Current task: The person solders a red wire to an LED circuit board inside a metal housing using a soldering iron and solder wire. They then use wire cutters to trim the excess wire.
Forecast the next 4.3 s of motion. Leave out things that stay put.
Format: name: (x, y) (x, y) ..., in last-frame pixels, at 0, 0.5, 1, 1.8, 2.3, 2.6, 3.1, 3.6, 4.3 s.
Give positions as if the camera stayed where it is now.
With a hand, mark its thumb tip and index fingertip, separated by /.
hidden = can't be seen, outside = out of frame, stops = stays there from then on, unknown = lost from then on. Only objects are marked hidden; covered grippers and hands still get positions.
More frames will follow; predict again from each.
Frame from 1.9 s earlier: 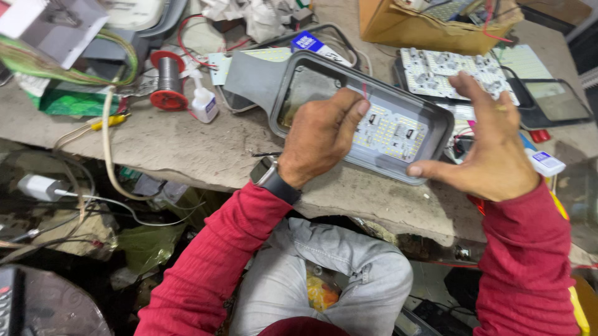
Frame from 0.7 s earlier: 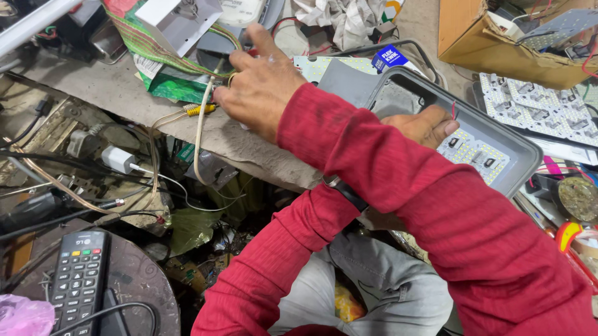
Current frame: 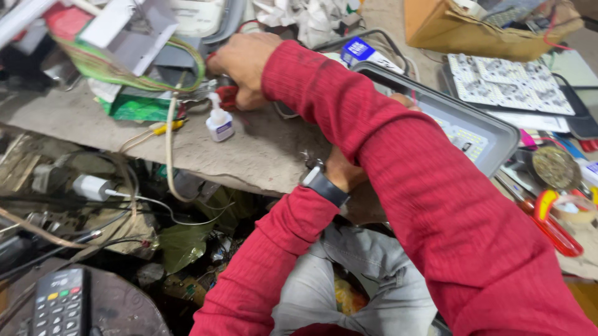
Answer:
red solder wire spool: (222, 84) (246, 82) (568, 166) (545, 199) (542, 201) (537, 199) stops
black cable with red and black wires: (414, 98) (298, 161) (425, 120) (430, 122) (436, 121) (456, 135) (452, 171) (459, 178) (460, 184)
left hand: (400, 148)/(398, 122) (392, 145)/(393, 118) (427, 131)/(417, 134) (438, 130)/(424, 133) (428, 129)/(430, 124) (429, 146)/(458, 134) (447, 178)/(450, 168) (448, 179)/(459, 168) (454, 186)/(461, 179)
right hand: (236, 100)/(216, 75) (262, 66)/(247, 60) outside/(582, 166) (529, 218)/(552, 221) (529, 234)/(533, 217) (521, 236)/(528, 215) (588, 331)/(569, 322) outside outside

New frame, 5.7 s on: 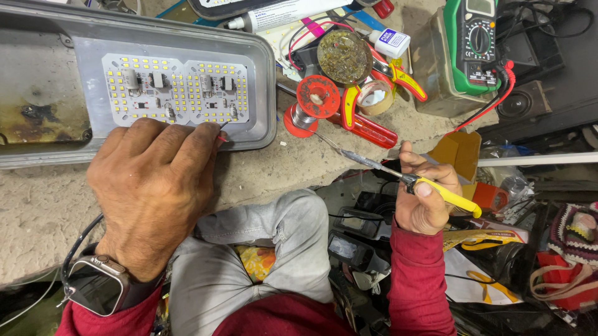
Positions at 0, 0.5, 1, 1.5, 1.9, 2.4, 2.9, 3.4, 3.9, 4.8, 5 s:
grey metal lamp housing with LED board: (98, 86) (98, 86) (98, 86) (98, 86) (98, 86) (83, 94) (92, 90) (99, 90) stops
yellow soldering iron: (419, 184) (419, 182) (420, 183) (416, 215) (292, 228) (258, 223) (250, 218) (245, 219) (251, 220) (254, 214) (253, 215)
black cable with red and black wires: (221, 136) (222, 137) (227, 138) (206, 129) (202, 127) (201, 128) (200, 128) stops
left hand: (215, 142)/(213, 130) (212, 145)/(212, 129) (218, 149)/(219, 132) (204, 138)/(199, 125) (199, 137)/(194, 125) (198, 135)/(192, 134) (201, 137)/(191, 135) (201, 138)/(191, 136) (200, 137)/(193, 136) (198, 142)/(191, 134) (198, 142)/(191, 134)
right hand: (423, 186)/(426, 176) (426, 183)/(428, 173) (429, 185)/(429, 178) (423, 209)/(435, 195) (311, 202)/(338, 187) (289, 198)/(317, 189) (284, 198)/(313, 188) (284, 197)/(313, 187) (294, 198)/(320, 187) stops

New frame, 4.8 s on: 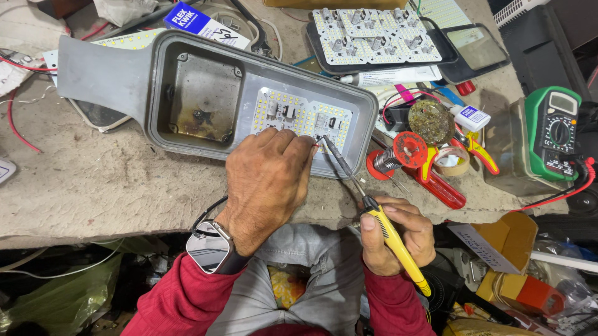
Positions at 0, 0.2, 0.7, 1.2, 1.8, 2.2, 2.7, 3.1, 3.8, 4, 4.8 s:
yellow soldering iron: (376, 213) (375, 213) (380, 213) (377, 212) (377, 210) (377, 209) (377, 208) (405, 217) (448, 231) (453, 232) (438, 224)
black cable with red and black wires: (315, 145) (315, 145) (315, 146) (316, 148) (313, 145) (314, 144) (315, 143) (318, 141) (324, 137) (329, 133) (336, 129)
left hand: (313, 153)/(310, 145) (312, 153)/(309, 146) (312, 153)/(309, 146) (312, 154)/(309, 147) (312, 152)/(308, 145) (313, 151)/(308, 144) (313, 149)/(308, 142) (316, 148)/(313, 141) (323, 141)/(314, 141) (326, 139)/(318, 142) (333, 132)/(325, 143)
right hand: (368, 217)/(393, 212) (367, 217)/(393, 211) (375, 217)/(398, 212) (371, 216)/(394, 211) (373, 215)/(395, 209) (372, 213)/(394, 208) (372, 212)/(395, 207) (407, 224)/(426, 215) (455, 240)/(463, 231) (459, 241)/(469, 232) (441, 234)/(461, 220)

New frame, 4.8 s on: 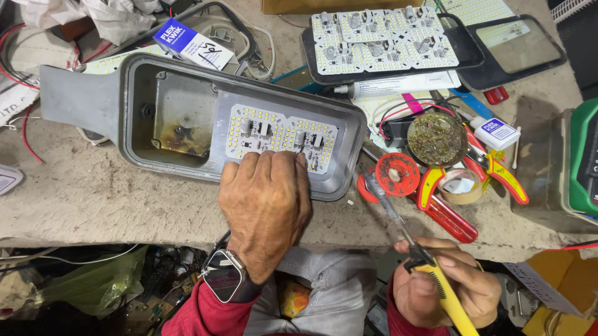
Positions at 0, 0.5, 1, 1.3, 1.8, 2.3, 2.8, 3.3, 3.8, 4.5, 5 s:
yellow soldering iron: (425, 264) (378, 240) (365, 229) (364, 229) (363, 228) (367, 228) (363, 226) (370, 227) (377, 231) (518, 298) (531, 264)
black cable with red and black wires: (303, 153) (299, 154) (295, 156) (294, 156) (294, 156) (295, 155) (295, 156) (297, 155) (298, 156) (307, 151) (309, 169)
left hand: (300, 157)/(290, 169) (299, 160)/(289, 171) (295, 163)/(285, 177) (295, 163)/(285, 177) (294, 162)/(286, 178) (294, 163)/(286, 179) (296, 162)/(287, 177) (293, 165)/(286, 178) (294, 164)/(287, 177) (306, 164)/(304, 154) (322, 194)/(318, 188)
right hand: (426, 278)/(455, 262) (370, 247)/(396, 235) (356, 229)/(385, 223) (356, 229)/(384, 221) (355, 230)/(382, 222) (358, 229)/(386, 221) (353, 229)/(381, 221) (358, 229)/(389, 222) (368, 236)/(396, 229) (537, 308)/(534, 281) (563, 286)/(530, 259)

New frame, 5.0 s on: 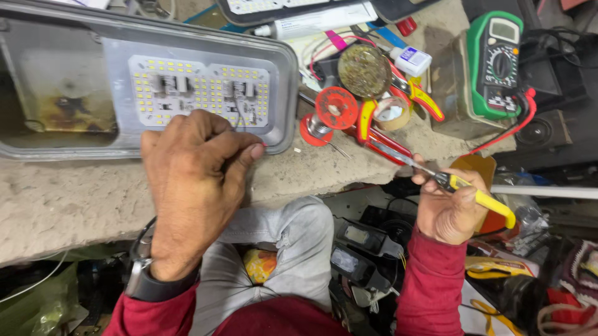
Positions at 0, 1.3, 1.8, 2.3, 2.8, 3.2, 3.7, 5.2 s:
grey metal lamp housing with LED board: (112, 82) (112, 82) (112, 82) (112, 99) (110, 105) (119, 110) (119, 113) (126, 109)
yellow soldering iron: (450, 183) (430, 195) (430, 192) (444, 188) (407, 192) (307, 139) (318, 146) (319, 152)
black cable with red and black wires: (239, 126) (238, 133) (250, 133) (218, 150) (139, 183) (162, 184) (185, 204) (164, 178)
left hand: (259, 152)/(253, 145) (245, 148)/(235, 137) (238, 156)/(240, 136) (214, 171)/(208, 157) (144, 189)/(133, 197) (160, 176)/(144, 183) (208, 232)/(207, 208) (142, 178)/(144, 155)
right hand: (474, 195)/(449, 179) (442, 199)/(430, 188) (441, 195)/(430, 183) (462, 199)/(440, 189) (421, 230)/(416, 176) (323, 174)/(317, 118) (336, 174)/(329, 130) (335, 170)/(328, 131)

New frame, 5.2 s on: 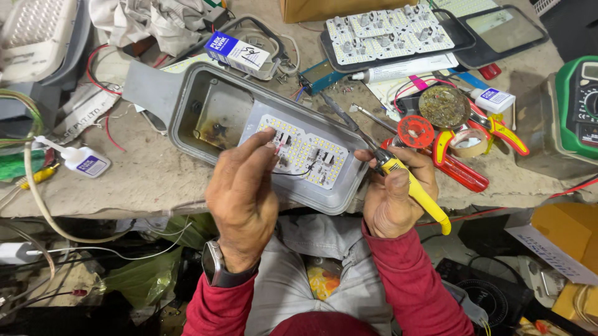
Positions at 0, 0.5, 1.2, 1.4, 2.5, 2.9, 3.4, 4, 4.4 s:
yellow soldering iron: (390, 164) (396, 165) (429, 206) (428, 219) (398, 222) stops
black cable with red and black wires: (278, 168) (314, 170) stops
left hand: (264, 167)/(271, 150) (306, 188)/(315, 169) (304, 192)/(314, 167) stops
right hand: (402, 177)/(399, 150) (408, 178)/(403, 156) (443, 216)/(435, 194) (439, 227)/(436, 209) (390, 216)/(402, 206) (392, 213)/(403, 205) (392, 213)/(402, 206) (386, 210)/(400, 203) (385, 209)/(399, 202)

